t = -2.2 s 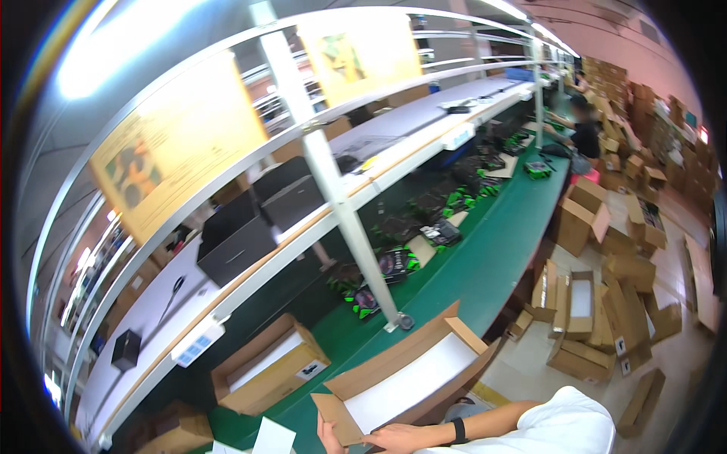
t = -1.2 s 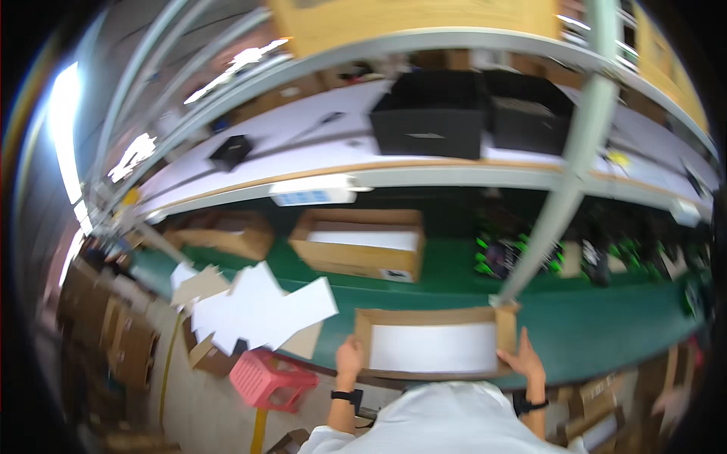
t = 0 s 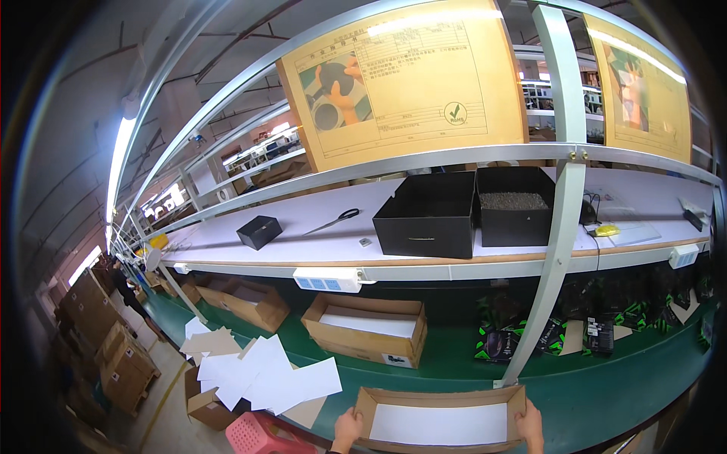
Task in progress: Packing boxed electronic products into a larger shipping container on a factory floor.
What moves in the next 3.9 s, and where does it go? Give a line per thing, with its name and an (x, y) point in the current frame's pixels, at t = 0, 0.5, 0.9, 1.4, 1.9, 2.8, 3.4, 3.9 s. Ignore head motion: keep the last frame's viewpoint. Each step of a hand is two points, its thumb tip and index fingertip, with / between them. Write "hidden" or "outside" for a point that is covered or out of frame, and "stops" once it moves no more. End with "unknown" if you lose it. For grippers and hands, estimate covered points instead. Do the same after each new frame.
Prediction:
long open cardboard carton: (441, 420) (460, 414) (481, 412) (490, 402) (487, 410) (479, 415) (478, 415) (472, 416)

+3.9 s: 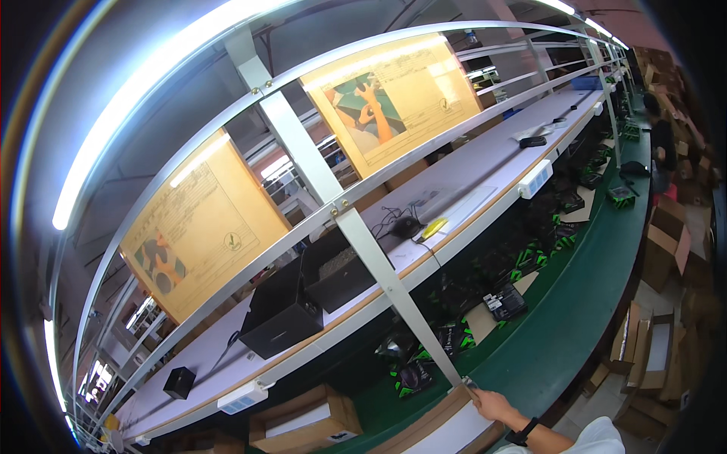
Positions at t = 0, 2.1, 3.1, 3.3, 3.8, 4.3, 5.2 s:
long open cardboard carton: (449, 430) (433, 445) outside outside (406, 434) stops
black and green mouse box: (411, 377) (411, 377) (411, 377) (411, 377) (411, 377) (376, 396) (400, 394)
black and green mouse box: (451, 338) (451, 338) (451, 338) (451, 338) (451, 338) (397, 367) (446, 356)
left hand: outside outside outside outside (350, 379)/(353, 384) (351, 373)/(355, 375) (387, 394)/(390, 397)
right hand: (477, 402)/(475, 392) (478, 401)/(478, 402) (486, 386)/(493, 374) (490, 389)/(498, 381) (418, 362)/(427, 364) (405, 359)/(420, 358) (430, 345)/(458, 345)

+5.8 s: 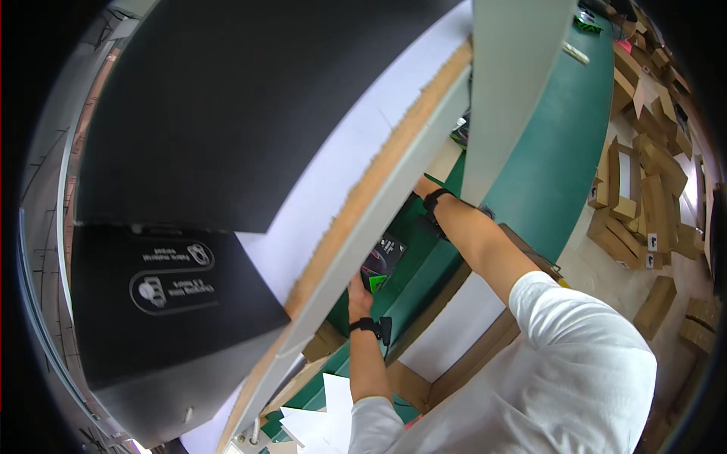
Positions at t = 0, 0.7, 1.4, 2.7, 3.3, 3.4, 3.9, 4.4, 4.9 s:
long open cardboard carton: (457, 329) (457, 329) (457, 329) (457, 329) (457, 329) (457, 329) (457, 329) (474, 323) (466, 318)
black and green mouse box: (381, 261) hidden hidden (409, 447) (437, 371) (438, 369) (431, 368) (440, 357) (425, 368)
black and green mouse box: hidden hidden hidden (492, 370) (494, 295) (495, 293) (491, 292) (496, 287) (467, 320)
left hand: (372, 248)/(374, 244) (346, 298)/(346, 295) (349, 300)/(341, 289) (364, 446)/(375, 421) (404, 367)/(410, 349) (407, 367)/(409, 354) (415, 382)/(371, 388) (463, 388)/(446, 378) (418, 399)/(409, 383)
right hand: (402, 162)/(415, 151) (380, 237)/(392, 200) (401, 227)/(390, 198) (493, 343)/(477, 317) (479, 270)/(485, 273) (483, 272)/(487, 272) (490, 269)/(493, 264) (494, 277)/(499, 269) (462, 311)/(473, 307)

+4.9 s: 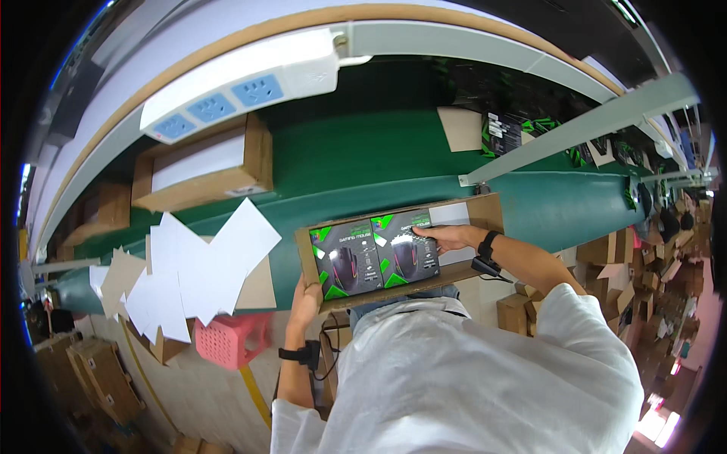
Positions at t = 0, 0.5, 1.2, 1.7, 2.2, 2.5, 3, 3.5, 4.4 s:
long open cardboard carton: (400, 250) (415, 237) (415, 237) (415, 237) (415, 237) (415, 237) (415, 237) (415, 237) (412, 243)
black and green mouse box: (502, 134) (502, 134) (470, 138) (510, 166) (422, 245) (439, 234) (487, 220) (478, 233) (466, 236)
black and green mouse box: hidden hidden (415, 85) (436, 100) (381, 280) (428, 279) (465, 243) hidden hidden
left hand: (319, 287)/(316, 270) (330, 259)/(321, 243) (410, 92)/(389, 96) (431, 105)/(417, 87) (385, 283)/(367, 260) (409, 268)/(394, 254) (454, 248)/(453, 237) (462, 243)/(445, 229) (329, 277)/(320, 260)
right hand: (416, 231)/(412, 245) (514, 191)/(503, 208) (475, 151)/(493, 149) (532, 186)/(523, 180) (470, 253)/(454, 239) (475, 248)/(461, 244) (507, 231)/(502, 224) (496, 242)/(511, 225) (504, 256)/(503, 251)

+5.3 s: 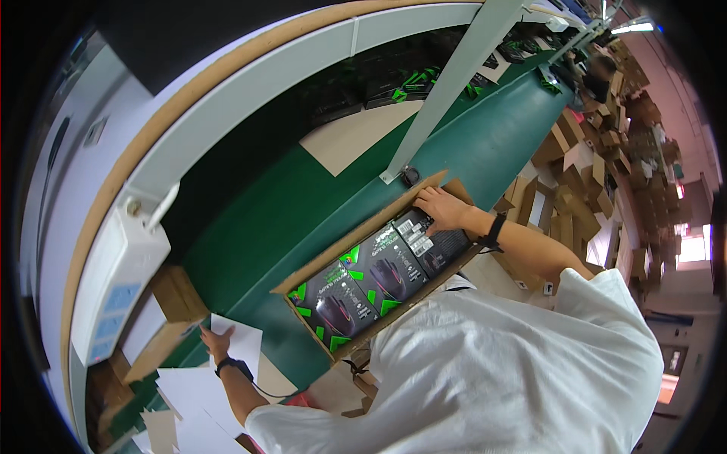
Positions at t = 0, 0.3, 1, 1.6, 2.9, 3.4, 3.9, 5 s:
long open cardboard carton: (377, 268) (377, 268) (377, 268) (377, 268) (374, 264) (360, 254) (197, 240) (197, 240)
white and tan liner sheet: (233, 358) (238, 365) (242, 336) (438, 290) (432, 310) (356, 307) stops
left hand: (233, 330)/(199, 323) (229, 339)/(209, 332) (235, 362)/(225, 360) (429, 299)/(420, 261) (341, 328)/(328, 314) (284, 337)/(281, 327) (297, 292)/(298, 285) (430, 252)/(409, 240)
right hand: (432, 234)/(418, 205) (454, 244)/(443, 216) (442, 251)/(432, 238) (482, 204)/(470, 184) (464, 229)/(461, 198) (457, 223)/(454, 221) (405, 266)/(392, 260) (522, 241)/(523, 239)

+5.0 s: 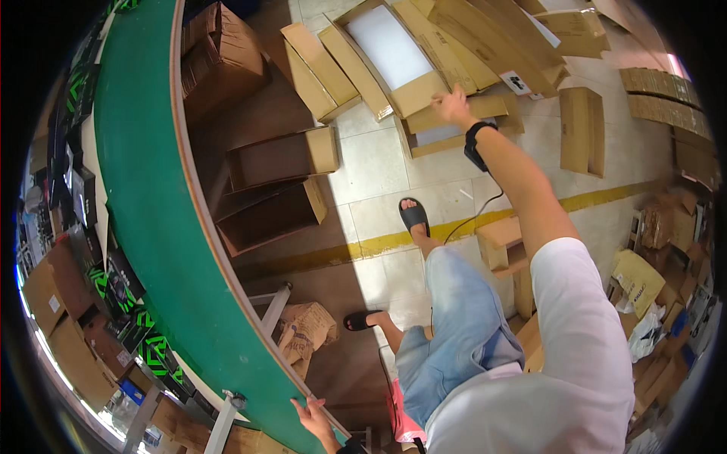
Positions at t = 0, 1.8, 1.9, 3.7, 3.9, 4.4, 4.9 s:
long open cardboard carton: (387, 54) (296, 418) (296, 418) (257, 437) stops
black and green mouse box: hidden (179, 435) (179, 435) (156, 362) (157, 364) (149, 384) (149, 384)
black and green mouse box: outside outside outside (186, 372) hidden hidden hidden
left hand: (311, 395)/(294, 394) outside outside (197, 382)/(207, 374) (201, 387)/(206, 379) (196, 384)/(189, 381) (206, 386)/(192, 381)
right hand: (441, 106)/(443, 94) (281, 446)/(279, 435) (278, 446)/(277, 435) (172, 356)/(182, 333) (163, 357)/(183, 344) (147, 341)/(143, 312) (153, 351)/(158, 322)

